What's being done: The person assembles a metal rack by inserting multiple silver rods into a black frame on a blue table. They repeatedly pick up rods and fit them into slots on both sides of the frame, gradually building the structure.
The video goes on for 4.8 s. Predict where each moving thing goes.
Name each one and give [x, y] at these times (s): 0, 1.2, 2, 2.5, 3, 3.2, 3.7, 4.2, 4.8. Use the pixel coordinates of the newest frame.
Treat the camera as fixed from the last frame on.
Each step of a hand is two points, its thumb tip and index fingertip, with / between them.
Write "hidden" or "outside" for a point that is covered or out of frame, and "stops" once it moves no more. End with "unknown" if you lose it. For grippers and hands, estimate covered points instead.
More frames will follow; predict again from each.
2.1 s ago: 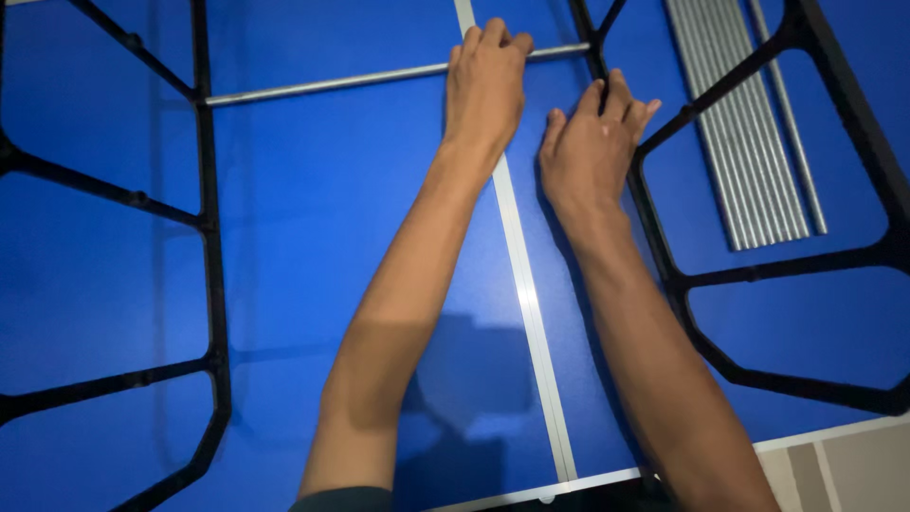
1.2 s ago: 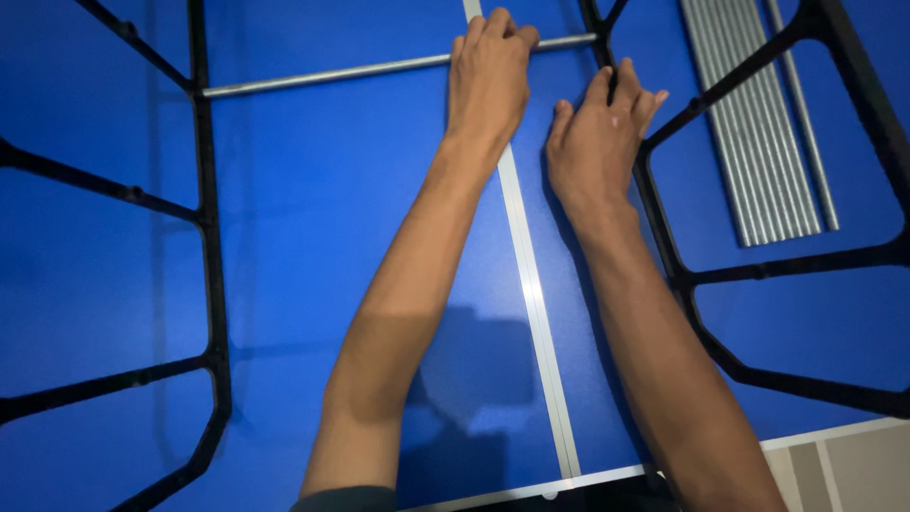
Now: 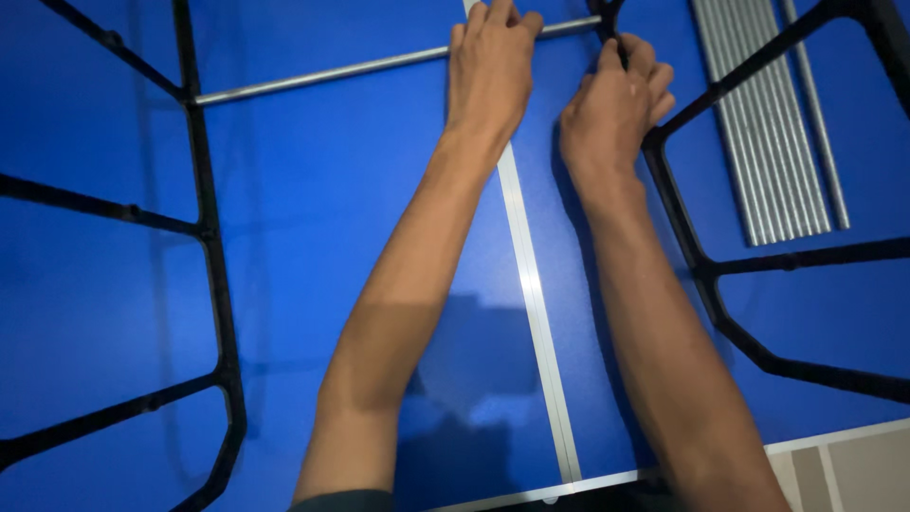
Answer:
silver metal rod: [813, 102] [813, 102] [813, 102] [813, 102] [813, 102] [813, 102] outside outside outside
black plastic rack side frame: [761, 60] [757, 62] [739, 63] [719, 64] stops
left hand: [516, 45]/[533, 27] [526, 45]/[539, 23] [541, 30]/[540, 23] [522, 45]/[546, 18] outside outside outside outside unknown
right hand: [593, 82]/[612, 42] [596, 82]/[615, 44] [577, 97]/[582, 47] [569, 109]/[591, 42] outside outside [827, 134]/[834, 142] outside outside

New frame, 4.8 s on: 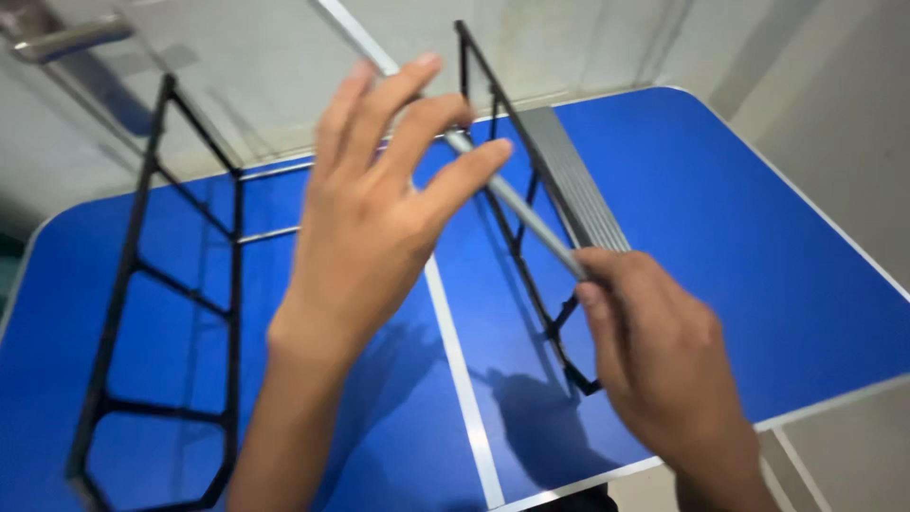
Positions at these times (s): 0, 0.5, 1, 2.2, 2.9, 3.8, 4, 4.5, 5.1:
silver metal rod: [452, 137] [217, 248] [321, 274] [331, 297] [331, 304] stops
black plastic rack side frame: [182, 289] [182, 289] [182, 289] [189, 303] [215, 312] [212, 313] [209, 312] [197, 313] [188, 318]
left hand: [456, 179]/[495, 151] [281, 287]/[290, 255] [300, 290]/[308, 268] [238, 379]/[203, 376] [255, 384]/[226, 378] [260, 372]/[240, 376] [261, 370]/[242, 374] [261, 370]/[242, 374] [259, 371]/[234, 374]
right hand: [586, 286]/[585, 255] [379, 281]/[355, 260] [388, 279]/[370, 266] [314, 312]/[283, 308] [315, 317]/[291, 316] [311, 313]/[306, 313] stops

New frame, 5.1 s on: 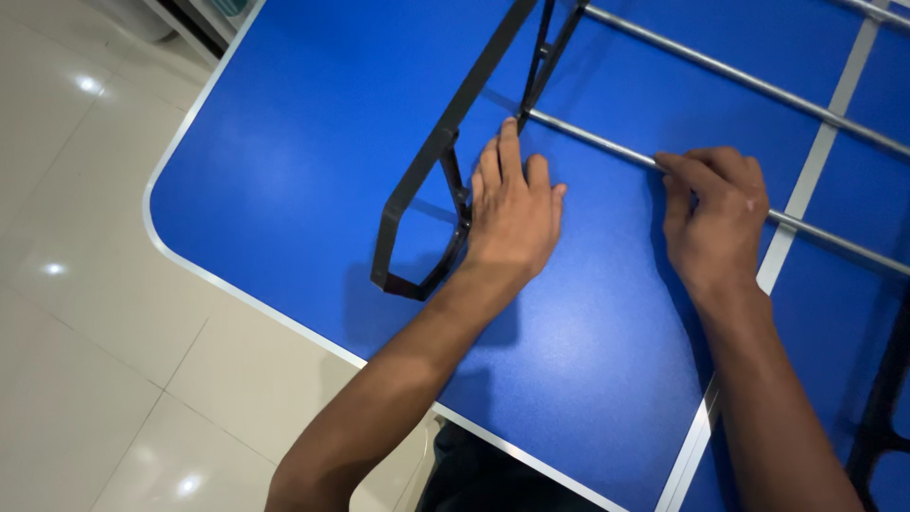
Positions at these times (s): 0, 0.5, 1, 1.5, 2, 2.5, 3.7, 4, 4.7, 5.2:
silver metal rod: [718, 191] [794, 199] [791, 189] [785, 186] [775, 186] [765, 185] [744, 178] [748, 183] [722, 174] [722, 174]
black plastic rack side frame: [889, 384] [889, 384] [889, 384] outside outside outside outside outside outside outside
black plastic rack side frame: [536, 54] [538, 13] stops
left hand: [562, 188]/[533, 167] [669, 241]/[672, 205] outside [885, 254]/outside [889, 261]/outside [897, 257]/outside [902, 257]/outside outside outside outside
right hand: [671, 174]/[661, 164] [830, 240]/[871, 187] outside outside outside outside outside outside outside outside

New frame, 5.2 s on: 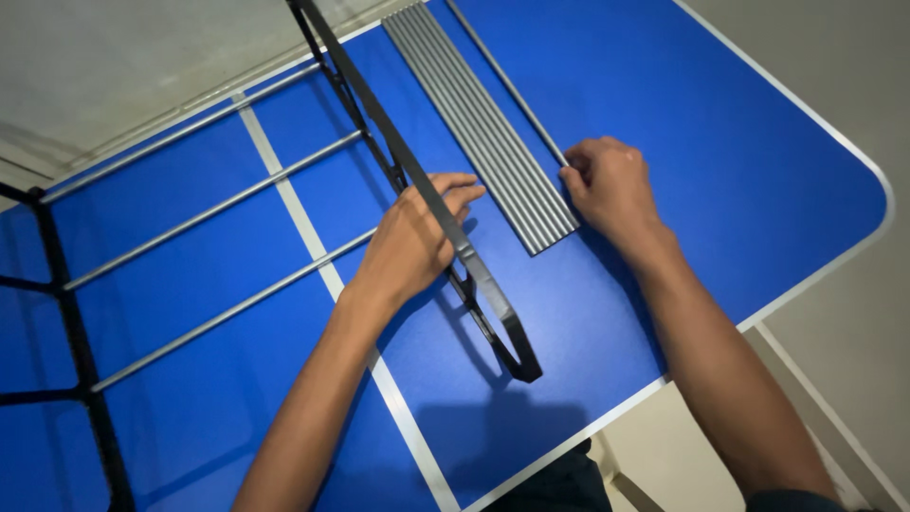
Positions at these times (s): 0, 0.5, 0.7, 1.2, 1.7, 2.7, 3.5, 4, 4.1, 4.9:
silver metal rod: [510, 88] [561, 83] [590, 76] [161, 302] [104, 437] [284, 428] [292, 448] [305, 439] [304, 438] [300, 445]
black plastic rack side frame: [36, 397] [36, 397] [36, 397] [36, 397] [36, 397] [36, 397] [74, 426] [83, 415] stops
left hand: [461, 220]/[478, 193] [430, 251]/[446, 220] [417, 292]/[411, 254] [247, 481]/outside [169, 438]/[164, 427] outside/[183, 504] outside outside stops
right hand: [566, 171]/[571, 155] [605, 203]/[602, 187] [617, 236]/[606, 202] [402, 497]/[377, 452] [352, 367]/[331, 364] [300, 423]/[276, 426] [308, 435]/[278, 439] [318, 428]/[302, 424] [317, 427]/[303, 425] [313, 431]/[305, 431]

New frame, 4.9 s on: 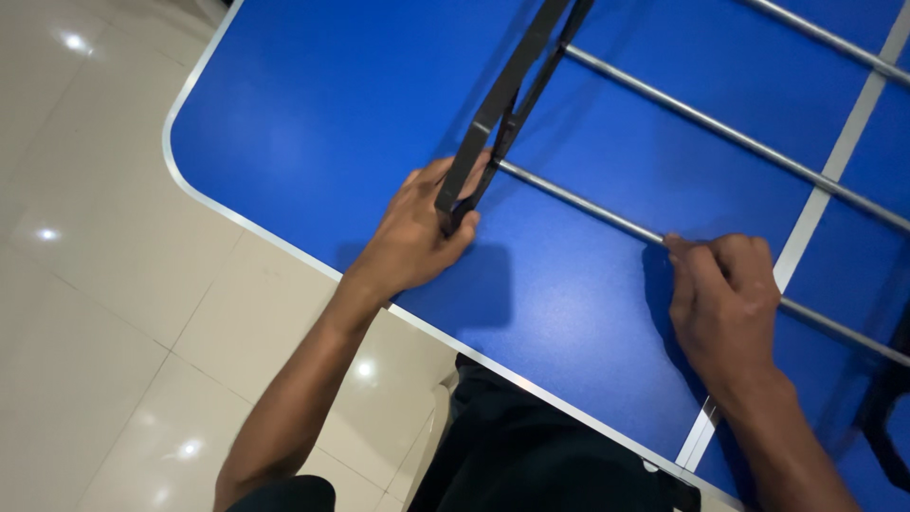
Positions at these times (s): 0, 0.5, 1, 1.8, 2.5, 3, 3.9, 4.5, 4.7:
silver metal rod: [708, 265] [707, 263] [744, 247] [684, 250] [677, 247] [677, 246] [675, 243] [665, 242] [665, 240]
black plastic rack side frame: [884, 398] [884, 398] [884, 398] outside outside outside outside outside outside
black plastic rack side frame: [555, 21] outside stops
left hand: [476, 219]/[487, 154] [489, 236]/[427, 130] [729, 372]/[755, 348] [835, 331]/[879, 332] [830, 339]/[868, 336] [836, 335]/[874, 334] [851, 334]/[854, 329] [840, 334]/[852, 329] [838, 334]/[855, 325]
right hand: [673, 255]/[672, 248] [667, 261]/[669, 237] [858, 399]/outside [874, 362]/outside [880, 362]/[897, 336] [883, 360]/[892, 337] [887, 356]/[897, 350] [880, 357]/[888, 352] [887, 361]/[893, 349]

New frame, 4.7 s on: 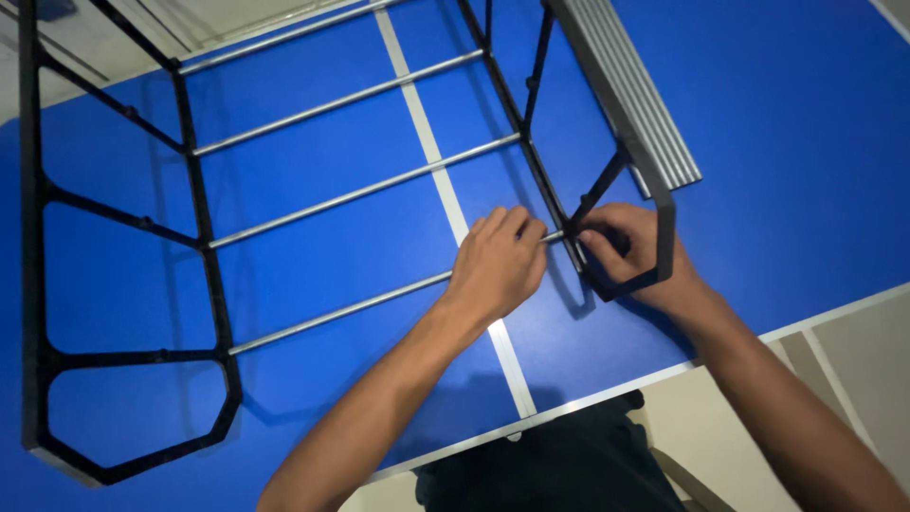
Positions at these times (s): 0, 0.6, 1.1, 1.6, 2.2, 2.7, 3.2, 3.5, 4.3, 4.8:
silver metal rod: [341, 101] [341, 101] [341, 101] [341, 101] [341, 101] [341, 101] [341, 101] [341, 101] [296, 93] [320, 165]
silver metal rod: [401, 292] [373, 300] stops
silver metal rod: hidden hidden outside outside hidden hidden hidden hidden [247, 72] [227, 109]
black plastic rack side frame: [543, 64] [566, 31] [566, 31] [566, 31] [566, 31] [566, 31] [566, 31] [566, 31] [549, 70] [584, 168]
black plastic rack side frame: [125, 218] [125, 218] [125, 218] [125, 218] [125, 218] [125, 218] [125, 218] [125, 218] [82, 233] [116, 323]
left hand: [540, 250]/[540, 236] [612, 153]/[634, 116] [794, 95]/[740, 58] [763, 109]/[723, 63] outside unknown
right hand: [583, 235]/[580, 223] [713, 111]/[714, 85] [694, 125]/[706, 98] [716, 119]/[716, 106] [874, 114]/[886, 59] [617, 376]/[609, 287] [278, 353]/[179, 262] [290, 187]/[241, 131] [339, 102]/[322, 76] [314, 106]/[303, 89]

